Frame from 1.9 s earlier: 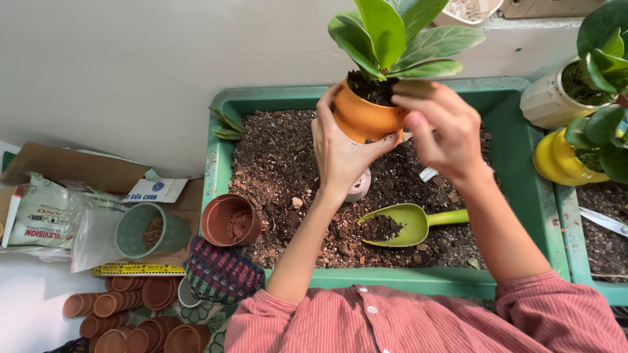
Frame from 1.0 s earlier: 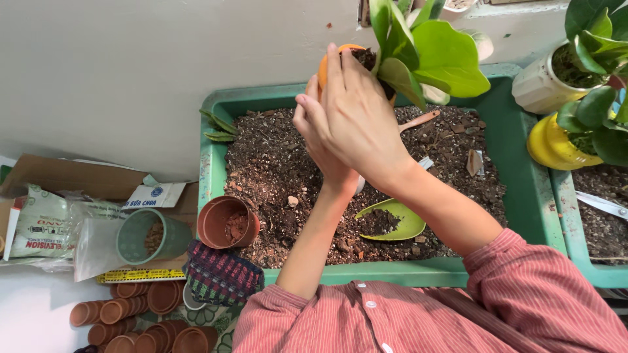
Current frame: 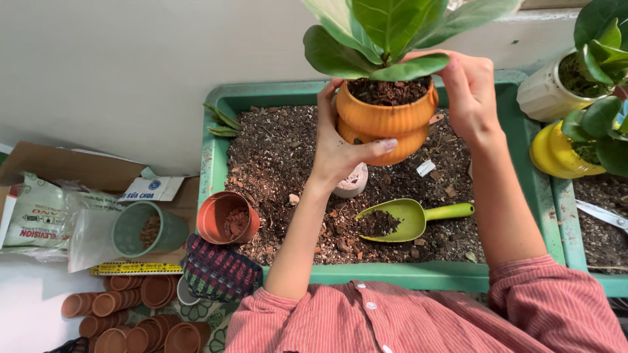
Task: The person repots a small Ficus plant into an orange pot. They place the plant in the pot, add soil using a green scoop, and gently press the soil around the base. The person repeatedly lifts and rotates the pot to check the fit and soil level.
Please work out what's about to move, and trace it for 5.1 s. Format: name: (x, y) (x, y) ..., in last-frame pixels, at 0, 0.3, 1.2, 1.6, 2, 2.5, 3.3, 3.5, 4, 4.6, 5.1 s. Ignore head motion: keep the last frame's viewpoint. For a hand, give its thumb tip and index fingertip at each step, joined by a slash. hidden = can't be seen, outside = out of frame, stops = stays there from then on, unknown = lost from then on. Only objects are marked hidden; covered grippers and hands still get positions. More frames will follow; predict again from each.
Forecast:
orange pot with ficus plant: (387, 108) (388, 110) (361, 84) (360, 81) (356, 70) (347, 115) (347, 177) (351, 182) (351, 181) (354, 179) (356, 177)
left hand: (392, 145)/(344, 78) (399, 145)/(346, 74) (388, 116)/(322, 59) (383, 109)/(320, 58) (378, 92)/(315, 52) (354, 150)/(316, 96) (348, 197)/(348, 173) (359, 206)/(332, 158) (359, 189)/(327, 165) (361, 192)/(331, 164) (358, 189)/(321, 166)
right hand: (458, 56)/(417, 59) (449, 69)/(421, 66) (409, 91)/(384, 76) (408, 53)/(392, 43) (389, 70)/(353, 71) (365, 159)/(366, 95) (357, 194)/(355, 186) (355, 207)/(353, 196) (369, 187)/(368, 167) (366, 172)/(361, 156) (366, 175)/(360, 163)

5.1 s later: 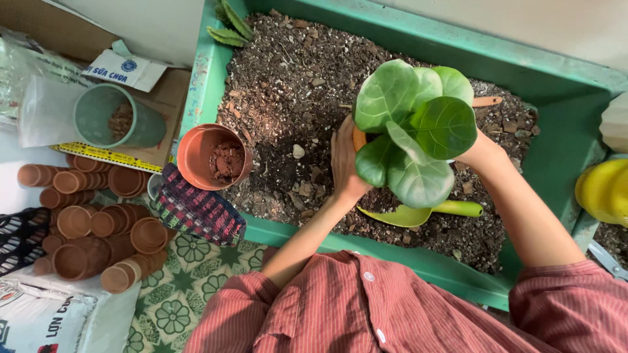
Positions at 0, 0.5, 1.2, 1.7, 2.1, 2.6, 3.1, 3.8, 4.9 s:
orange pot with ficus plant: (397, 142) (436, 136) (453, 166) (446, 168) (449, 168) (447, 169) (447, 171) (440, 174) (533, 96)
left hand: (393, 156)/(358, 118) (419, 177)/(415, 103) (439, 194)/(444, 135) (433, 195)/(440, 137) (429, 194)/(438, 136) (429, 194)/(439, 137) (426, 196)/(439, 139) (423, 198)/(441, 141) (521, 155)/(511, 41)
right hand: (409, 143)/(408, 125) (450, 138)/(454, 108) (460, 167)/(448, 162) (458, 170)/(457, 163) (456, 169)/(463, 180) (456, 168)/(468, 189) (453, 171)/(460, 184) (445, 170)/(458, 186) (599, 100)/(617, 85)

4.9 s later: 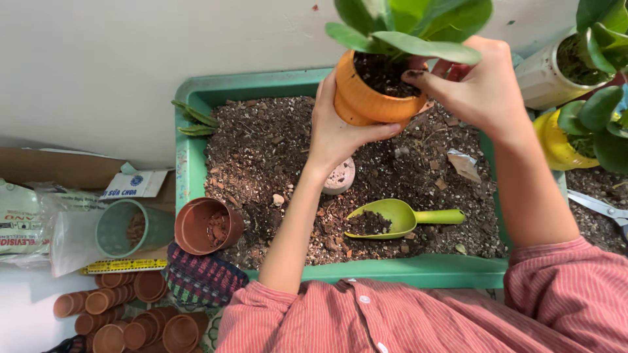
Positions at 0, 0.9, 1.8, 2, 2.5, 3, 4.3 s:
orange pot with ficus plant: (381, 86) (349, 123) (346, 117) (351, 113) (368, 81) (343, 69) (319, 119)
left hand: (396, 127)/(350, 59) (332, 172)/(318, 87) (354, 161)/(334, 81) (360, 158)/(331, 75) (401, 107)/(319, 75) (313, 46)/(312, 9) (278, 100)/(290, 74)
right hand: (412, 74)/(418, 62) (443, 81)/(430, 73) (379, 97)/(373, 67) (394, 96)/(387, 74) (415, 106)/(376, 79) (393, 47)/(323, 44) (345, 71)/(297, 72)

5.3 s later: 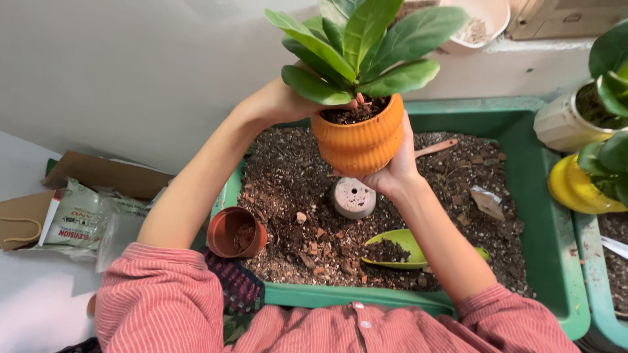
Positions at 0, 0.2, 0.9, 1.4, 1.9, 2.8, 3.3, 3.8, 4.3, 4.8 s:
orange pot with ficus plant: (359, 127) (358, 127) (378, 120) (390, 105) (398, 102) (409, 92) (394, 94) (388, 65) (376, 92) (352, 180)
left hand: (349, 99)/(355, 91) (348, 102)/(351, 82) (361, 137)/(355, 81) (373, 127)/(356, 65) (406, 143)/(391, 91) (443, 129)/(430, 81) (394, 123)/(348, 46) (384, 122)/(339, 4) (376, 138)/(343, 44) (363, 205)/(350, 176)
right hand: (401, 99)/(355, 97) (401, 101)/(348, 104) (430, 98)/(373, 87) (445, 86)/(377, 76) (446, 89)/(408, 61) (449, 104)/(418, 71) (449, 88)/(402, 60) (407, 61)/(361, 74) (386, 73)/(344, 95) (414, 244)/(430, 243)

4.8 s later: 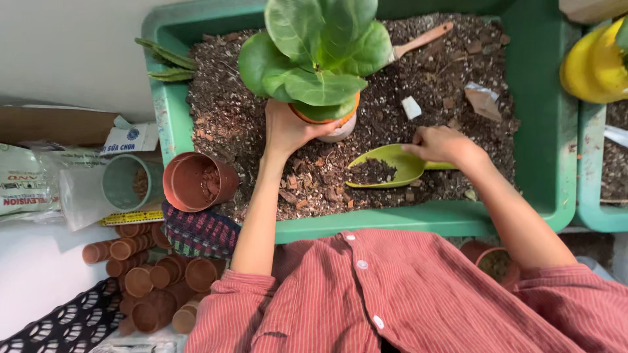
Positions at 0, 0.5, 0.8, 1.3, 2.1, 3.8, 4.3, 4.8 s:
orange pot with ficus plant: (322, 93) (328, 120) (324, 114) (320, 114) (309, 111) (297, 113) (301, 106) (297, 107)
green plastic scoop: (397, 165) (419, 166) (447, 145) (469, 122) (415, 99) (429, 86) (359, 61) (369, 129)
left hand: (340, 122)/(318, 88) (331, 143)/(322, 115) (333, 142)/(315, 113) (355, 124)/(348, 116) (344, 124)/(306, 110) (357, 123)/(340, 103) (340, 132)/(313, 93) (337, 125)/(325, 112)
right hand: (404, 150)/(420, 145) (447, 156)/(455, 162) (480, 137)/(488, 145) (518, 113)/(531, 132) (456, 75)/(477, 100) (467, 70)/(484, 68) (396, 27)/(406, 16) unknown

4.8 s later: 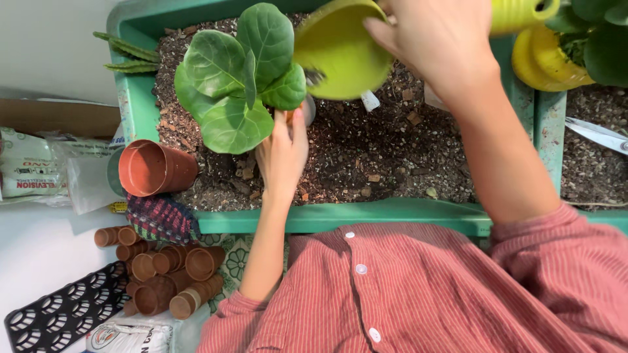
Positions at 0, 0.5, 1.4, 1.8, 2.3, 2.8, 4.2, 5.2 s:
orange pot with ficus plant: (260, 96) (276, 101) (284, 99) (286, 99) (289, 94) (285, 106) (257, 100) (263, 100)
green plastic scoop: (342, 116) (358, 157) (358, 157) (358, 157) (358, 157) (358, 157) (375, 148) (317, 167)
left hand: (299, 115)/(290, 101) (293, 120)/(283, 115) (285, 126)/(263, 120) (291, 120)/(281, 115) (284, 111)/(283, 104) (297, 127)/(285, 112) (283, 124)/(251, 90) (277, 129)/(248, 95)

